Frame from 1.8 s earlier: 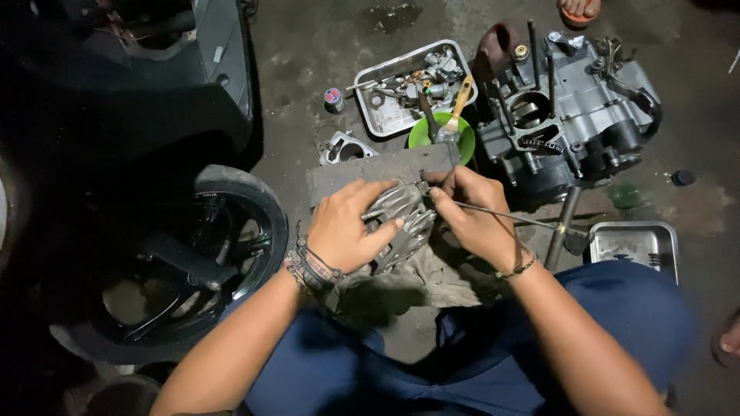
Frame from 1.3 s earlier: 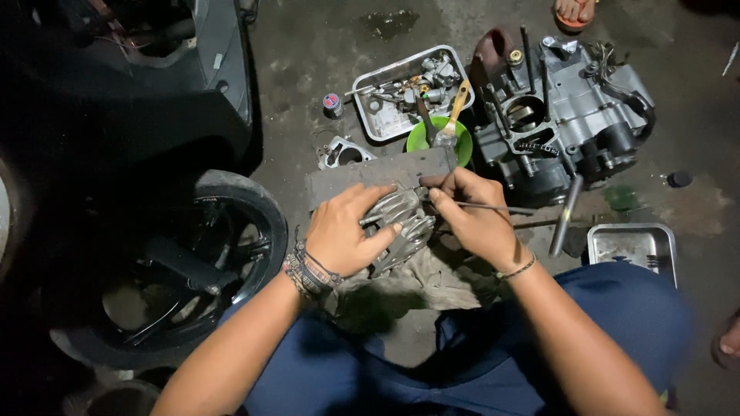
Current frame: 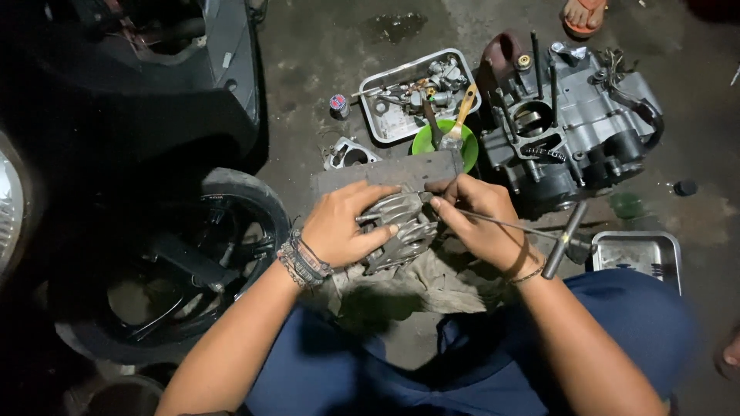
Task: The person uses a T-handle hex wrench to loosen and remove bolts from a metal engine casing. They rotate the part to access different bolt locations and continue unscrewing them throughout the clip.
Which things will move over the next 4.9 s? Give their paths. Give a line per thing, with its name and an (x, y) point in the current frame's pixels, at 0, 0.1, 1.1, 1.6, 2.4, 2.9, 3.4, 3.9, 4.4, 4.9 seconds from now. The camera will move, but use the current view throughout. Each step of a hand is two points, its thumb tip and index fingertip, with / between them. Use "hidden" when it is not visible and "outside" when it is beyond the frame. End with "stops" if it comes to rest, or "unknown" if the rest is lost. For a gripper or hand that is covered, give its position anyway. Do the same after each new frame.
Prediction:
T-handle wrench: (509, 225) (510, 225) (527, 200) (529, 198) (520, 200) (520, 202) (508, 244) (496, 248) (498, 246) (503, 232)
left hand: (393, 231)/(395, 191) (393, 231)/(396, 192) (385, 239)/(390, 200) (396, 246)/(401, 208) (394, 250)/(404, 210) (392, 249)/(403, 209) (406, 249)/(405, 200) (400, 239)/(393, 194) stops
right hand: (435, 196)/(450, 212) (434, 199)/(451, 215) (447, 198)/(463, 217) (451, 197)/(468, 217) (444, 203)/(455, 218) (444, 198)/(454, 215) (429, 204)/(444, 217) (425, 202)/(439, 213) (428, 199)/(441, 209) (430, 195)/(442, 209)

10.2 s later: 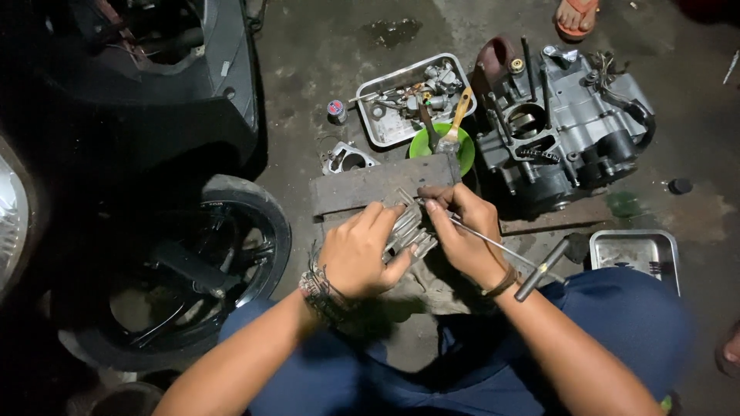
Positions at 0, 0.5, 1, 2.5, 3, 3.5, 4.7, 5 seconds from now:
finned metal engine cylinder head: (400, 235) (401, 234) (401, 232) (396, 228) (399, 230) (408, 216) (414, 195) (420, 196)
T-handle wrench: (497, 245) (493, 249) (496, 247) (494, 240) (523, 222) (524, 237) (528, 228) (536, 225)
left hand: (409, 253)/(403, 209) (412, 250)/(404, 207) (410, 250)/(401, 207) (405, 246)/(397, 204) (392, 216)/(395, 195) (388, 246)/(403, 182) (393, 196)/(365, 152) (421, 214)/(384, 189)
right hand: (429, 202)/(440, 216) (428, 202)/(437, 215) (426, 203)/(435, 215) (419, 210)/(429, 224) (459, 182)/(454, 200) (459, 186)/(462, 204) (478, 174)/(472, 189) (498, 173)/(487, 186)

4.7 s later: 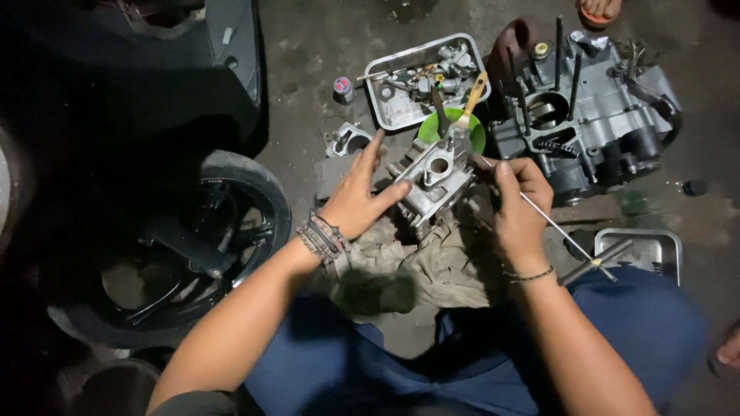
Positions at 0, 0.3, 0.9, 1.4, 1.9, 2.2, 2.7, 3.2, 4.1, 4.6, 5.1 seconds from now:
finned metal engine cylinder head: (432, 181) (437, 183) (459, 208) (452, 219) (448, 216) (448, 217) (464, 244) (463, 244) (459, 221) (462, 221) (465, 224)
T-handle wrench: (552, 223) (558, 220) (558, 222) (552, 216) (552, 223) (559, 218) (568, 212) (568, 207) (579, 215) (582, 217) (586, 219)
left hand: (411, 182)/(382, 133) (441, 202)/(398, 174) (448, 254)/(439, 174) (438, 266)/(451, 201) (436, 250)/(449, 197) (440, 226)/(467, 246) (453, 293)/(498, 303) (444, 298)/(499, 299) (456, 259)/(477, 269) (452, 257)/(481, 269) (460, 260)/(443, 163)
right hand: (502, 163)/(494, 178) (522, 162)/(508, 176) (534, 168)/(519, 186) (516, 162)/(499, 182) (520, 166)/(504, 185) (536, 170)/(519, 190) (557, 180)/(535, 207) (552, 181)/(536, 207) (563, 175)/(540, 194) (574, 182)/(544, 199) (575, 184)/(547, 203)

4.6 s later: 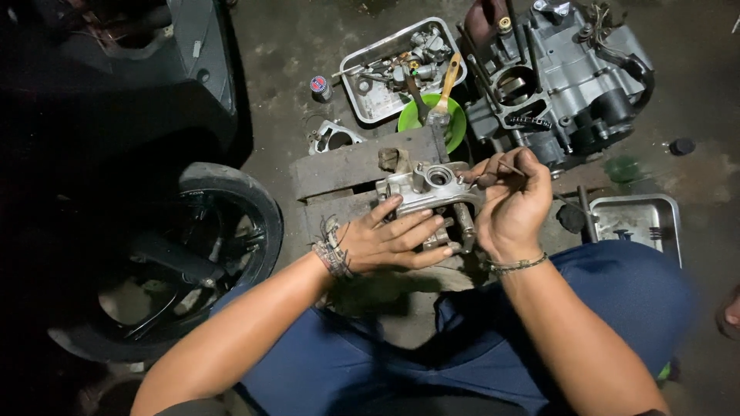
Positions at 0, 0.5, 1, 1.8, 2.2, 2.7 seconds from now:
finned metal engine cylinder head: (430, 206) (432, 208) (428, 206) (383, 203) stops
T-handle wrench: (546, 188) (548, 190) (540, 183) (518, 202) (520, 201) (487, 235)
left hand: (424, 242)/(452, 251) (428, 243)/(405, 150) (418, 228)/(407, 165) (382, 216)/(352, 174) (389, 211)/(358, 167) (383, 215)/(360, 167)
right hand: (534, 154)/(509, 175) (533, 156)/(510, 178) (531, 150)/(508, 168) (444, 164)/(442, 190) (442, 168)/(442, 197) (430, 179)/(430, 189)

